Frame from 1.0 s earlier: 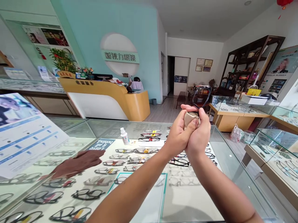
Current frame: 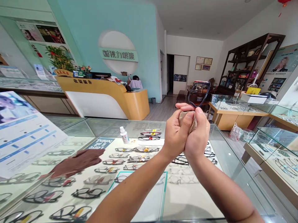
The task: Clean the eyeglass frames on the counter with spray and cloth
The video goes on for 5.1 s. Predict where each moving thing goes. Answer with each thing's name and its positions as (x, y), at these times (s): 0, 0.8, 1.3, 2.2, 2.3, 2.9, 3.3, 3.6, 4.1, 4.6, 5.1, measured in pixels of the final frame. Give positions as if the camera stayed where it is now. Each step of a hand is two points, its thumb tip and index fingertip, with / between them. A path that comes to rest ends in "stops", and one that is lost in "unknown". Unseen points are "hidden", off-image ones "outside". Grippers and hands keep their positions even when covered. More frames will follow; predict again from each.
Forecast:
dark blue eyeglasses with red temples: (197, 104) (191, 102) (190, 101) (196, 100) (196, 100) (189, 108) (189, 115) (171, 92) (170, 93) (172, 95) (173, 96)
beige cleaning cloth: (187, 120) (185, 117) (186, 119) (171, 114) (168, 111) (156, 106) (161, 112) (139, 101) (137, 102) (138, 102) (142, 104)
left hand: (196, 111)/(194, 113) (196, 113)/(192, 108) (193, 112)/(192, 112) (156, 86)/(162, 99) (155, 86)/(159, 97) (179, 106)/(166, 97) (185, 117)/(179, 96) (169, 100)/(152, 88) (168, 99)/(151, 86) (165, 97)/(152, 89) (167, 102)/(155, 94)
right hand: (197, 108)/(181, 112) (194, 100)/(183, 108) (194, 95)/(185, 102) (204, 90)/(189, 96) (203, 90)/(188, 97) (189, 99)/(184, 118) (194, 99)/(186, 122) (193, 102)/(196, 91) (190, 103)/(191, 89) (189, 102)/(191, 88) (190, 103)/(192, 92)

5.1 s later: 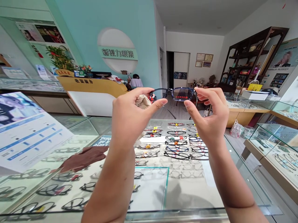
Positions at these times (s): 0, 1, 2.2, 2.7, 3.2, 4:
dark blue eyeglasses with red temples: (172, 94) (176, 92) (172, 89) (175, 92) (180, 94) (177, 93)
beige cleaning cloth: (142, 102) (150, 102) (149, 103) (153, 105) (157, 106) (161, 118)
left hand: (167, 100)/(155, 92) (172, 96)/(160, 89) (169, 96)/(151, 76) (173, 97)/(151, 78) (177, 98)/(157, 83) (169, 95)/(157, 83)
right hand: (188, 100)/(190, 89) (189, 101)/(194, 87) (189, 102)/(194, 86) (201, 96)/(197, 86) (205, 91)/(203, 92) (203, 92)/(199, 92)

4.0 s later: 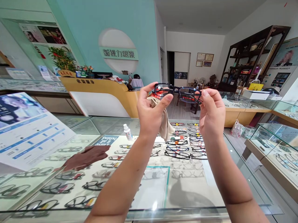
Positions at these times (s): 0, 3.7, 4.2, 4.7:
dark blue eyeglasses with red temples: (177, 92) (106, 199) (106, 199) hidden
black round eyeglasses with red tag: hidden (150, 131) (163, 114) (175, 117)
right hand: (203, 92)/(199, 92) (155, 133)/(155, 133) (169, 117)/(171, 117) (185, 116)/(178, 115)

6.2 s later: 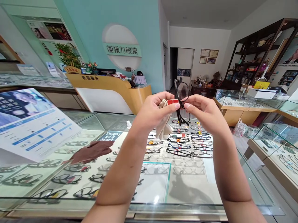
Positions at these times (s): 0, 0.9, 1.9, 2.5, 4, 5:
black round eyeglasses with red tag: (182, 102) (182, 104) (183, 105) (190, 95) (210, 84) (198, 112)
beige cleaning cloth: (163, 121) (164, 121) (156, 99) (170, 111) (134, 132) (118, 142)
small white spray bottle: (129, 126) (129, 126) (129, 126) (129, 126) hidden (130, 120)
left hand: (184, 105)/(174, 103) (185, 105)/(180, 103) (161, 94)/(166, 90) (180, 105)/(185, 101) (135, 106)/(135, 107) (137, 120)/(137, 121)
right hand: (182, 104)/(181, 103) (182, 104)/(185, 109) (184, 104)/(188, 109) (192, 94)/(195, 99) (215, 80)/(210, 90) (199, 109)/(203, 113)

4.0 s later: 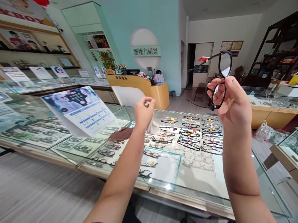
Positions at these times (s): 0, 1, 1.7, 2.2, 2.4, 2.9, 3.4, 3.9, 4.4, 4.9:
black round eyeglasses with red tag: (221, 79) (209, 108) (199, 127) (193, 131) (191, 132) (199, 128) (200, 128) (200, 127) (200, 129) (205, 127)
beige cleaning cloth: (152, 123) (140, 130) (140, 130) (140, 130) (140, 130) (140, 130) (140, 130) (140, 130) (140, 130) (139, 125)
small white spray bottle: hidden (148, 113) (178, 127) (181, 129) (181, 129) (182, 131) (167, 118) (150, 118) (153, 119) (153, 120)
left hand: (154, 101)/(154, 102) (155, 113)/(155, 114) (173, 110)/(182, 128) (181, 119)/(185, 130) (188, 124)/(185, 129) (191, 127)/(187, 132) (172, 116)/(171, 118) (155, 119)/(153, 117) (156, 120)/(149, 115) (150, 112)/(150, 112)
right hand: (227, 76)/(221, 86) (210, 105)/(214, 109) (196, 125)/(201, 128) (190, 130)/(195, 133) (189, 131)/(194, 134) (195, 126)/(200, 130) (198, 126)/(202, 129) (198, 126)/(203, 129) (197, 126)/(202, 130) (201, 123)/(206, 127)

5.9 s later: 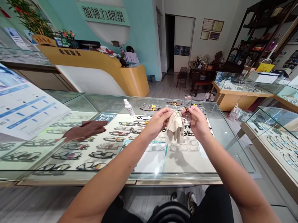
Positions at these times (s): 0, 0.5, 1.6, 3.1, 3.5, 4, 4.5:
black round eyeglasses with red tag: (187, 110) (185, 110) (181, 112) (183, 113) (170, 104) (166, 103) (181, 112)
beige cleaning cloth: (175, 126) (176, 127) (177, 128) (175, 128) (171, 119) (172, 119) (176, 125)
left hand: (176, 112)/(171, 115) (178, 113)/(176, 118) (181, 119)/(180, 116) (180, 119)/(179, 124) (174, 110)/(170, 113) (172, 108)/(168, 110) (186, 125)/(181, 119)
right hand: (187, 107)/(190, 111) (184, 108)/(188, 112) (180, 112)/(184, 116) (180, 115)/(178, 115) (172, 122)/(178, 124) (178, 119)/(181, 122) (179, 113)/(178, 122)

